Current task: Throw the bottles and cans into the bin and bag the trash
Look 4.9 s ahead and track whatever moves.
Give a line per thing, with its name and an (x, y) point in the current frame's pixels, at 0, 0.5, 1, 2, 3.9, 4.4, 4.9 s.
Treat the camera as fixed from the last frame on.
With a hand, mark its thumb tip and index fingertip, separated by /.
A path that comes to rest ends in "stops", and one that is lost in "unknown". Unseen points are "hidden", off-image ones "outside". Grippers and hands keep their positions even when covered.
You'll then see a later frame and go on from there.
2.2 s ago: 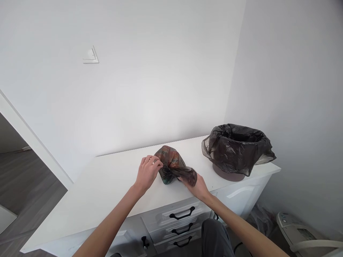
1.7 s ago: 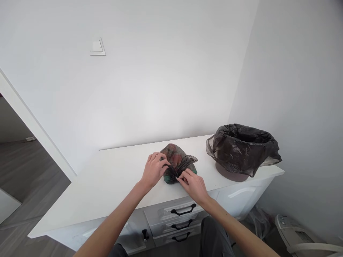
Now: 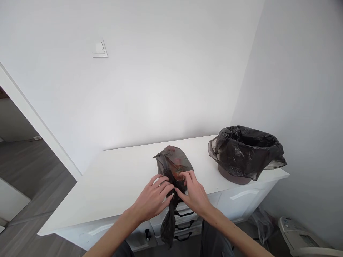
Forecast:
loose black plastic bag: (174, 171) (167, 182) (169, 184) (165, 188) (181, 192) (191, 190) (188, 195)
clear bottle with teal cap: hidden hidden hidden (99, 165) (108, 160) stops
clear bottle with teal cap: hidden hidden hidden hidden (203, 187) (208, 190) (210, 197)
left hand: (170, 195)/(175, 191) (156, 188)/(158, 190) (157, 185)/(158, 190) (98, 155)/(95, 157) (145, 233)/(150, 223) (187, 200)/(184, 188) (180, 191)/(180, 187)
right hand: (181, 187)/(179, 179) (185, 187)/(185, 183) (185, 182)/(187, 181) (167, 206)/(163, 196) (202, 186)/(200, 177) (216, 200)/(212, 188) (224, 216)/(223, 211)

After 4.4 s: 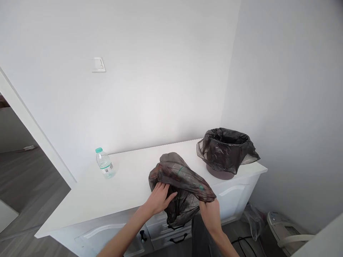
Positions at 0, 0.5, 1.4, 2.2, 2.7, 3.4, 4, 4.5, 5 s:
loose black plastic bag: (180, 186) (178, 190) (169, 192) (172, 186) (172, 186) (174, 188) (171, 187) stops
clear bottle with teal cap: (193, 183) (194, 189) (104, 200) (95, 171) stops
orange soda can: hidden hidden hidden hidden (183, 205) (103, 201) (83, 190) (86, 186) (86, 186)
orange soda can: hidden hidden hidden hidden hidden hidden hidden (174, 183) (186, 213)
left hand: (176, 194)/(174, 185) (170, 187)/(171, 185) (116, 209)/(110, 202) (109, 175)/(96, 178) (136, 221)/(139, 213) (116, 202)/(105, 195) (96, 186)/(80, 191) (100, 192)/(79, 191) (180, 237)/(172, 201)
right hand: (200, 192)/(198, 182) (206, 204)/(207, 202) (166, 215)/(164, 205) (179, 178)/(178, 173) (182, 213)/(189, 200) (180, 205)/(177, 196) unknown

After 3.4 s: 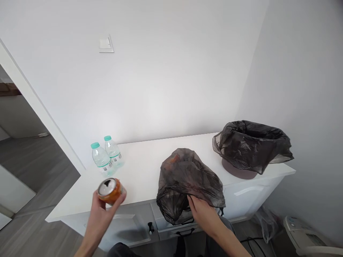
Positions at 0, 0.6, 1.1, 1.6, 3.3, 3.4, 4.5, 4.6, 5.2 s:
loose black plastic bag: (188, 183) (186, 182) (184, 180) (187, 183) (187, 183) (187, 183) (166, 201) (159, 186) (178, 176)
orange soda can: (110, 191) (89, 178) (92, 174) stops
orange soda can: hidden hidden (185, 177) (200, 210) (107, 172) stops
left hand: (125, 193)/(112, 185) (103, 174)/(87, 178) (107, 181)/(85, 179) (200, 240)/(189, 198) (123, 179)/(118, 177) (126, 181)/(122, 180) (139, 197)/(142, 185) (131, 174)/(133, 166) (165, 181)/(164, 170)

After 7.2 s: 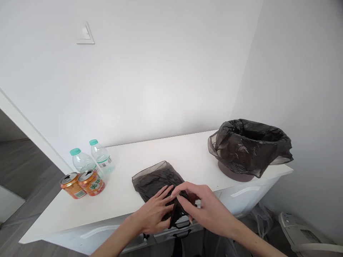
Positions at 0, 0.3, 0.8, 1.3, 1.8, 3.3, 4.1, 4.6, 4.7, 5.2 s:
loose black plastic bag: (161, 186) (148, 198) (135, 201) (155, 194) (155, 189) (187, 146) stops
brown bin with black liner: (249, 149) (249, 149) (249, 149) (249, 149) (249, 149) (249, 149) (249, 149) (245, 151) (240, 151) (226, 147)
left hand: (173, 217)/(184, 209) (157, 230)/(163, 228) (141, 217)/(149, 203) (146, 193)/(153, 177) (154, 200)/(160, 185) (138, 189)/(138, 182) (137, 191)/(137, 185) (136, 191)/(137, 185) (136, 191)/(137, 185) (133, 194)/(135, 186)
right hand: (179, 198)/(172, 195) (148, 173)/(146, 174) (135, 188)/(139, 167) (169, 186)/(166, 174) (161, 203)/(160, 185) (192, 157)/(197, 153) (189, 171)/(189, 158) (236, 144)/(240, 142) (235, 143)/(238, 142) (191, 185)/(184, 172)

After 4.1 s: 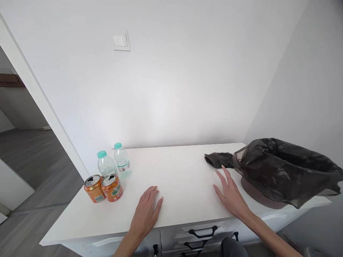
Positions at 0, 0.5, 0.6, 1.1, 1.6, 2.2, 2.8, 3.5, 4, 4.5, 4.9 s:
brown bin with black liner: (284, 172) (279, 171) (273, 170) (254, 163) (254, 163) (254, 163) (254, 163) (254, 163) (254, 165) (204, 176) (191, 173)
left hand: (161, 200)/(160, 193) (161, 201)/(160, 194) (161, 201)/(159, 194) (157, 203)/(157, 193) (156, 203)/(154, 188) (155, 202)/(154, 188) (153, 200)/(152, 188) (154, 199)/(153, 186) (152, 201)/(151, 188) (149, 203)/(152, 190) (145, 194)/(149, 185)
right hand: (216, 186)/(215, 171) (282, 166)/(282, 163) (280, 164)/(279, 163) (230, 205)/(219, 188) (195, 194)/(198, 180) (196, 194)/(198, 180) (197, 193)/(197, 181) (241, 179)/(234, 165) (258, 161)/(258, 159) (214, 179)/(210, 177) (235, 178)/(231, 175)

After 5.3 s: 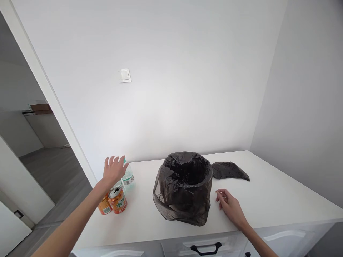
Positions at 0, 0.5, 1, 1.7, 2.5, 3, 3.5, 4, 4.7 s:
clear bottle with teal cap: (128, 176) (140, 139) (178, 165) (182, 176) hidden hidden hidden hidden hidden
clear bottle with teal cap: (116, 183) (116, 183) (116, 183) (116, 183) (118, 166) (119, 156) (192, 171) (196, 184) (196, 184)
orange soda can: (104, 206) (104, 206) (104, 206) (104, 206) (104, 206) (104, 206) (104, 206) (104, 206) (85, 198)
left hand: (126, 163)/(124, 157) (132, 137)/(129, 128) (180, 156)/(182, 152) (188, 170)/(187, 166) (122, 167)/(122, 162) (114, 155)/(112, 148) (196, 166)/(197, 162) (136, 162)/(138, 157) (90, 197)/(87, 187)

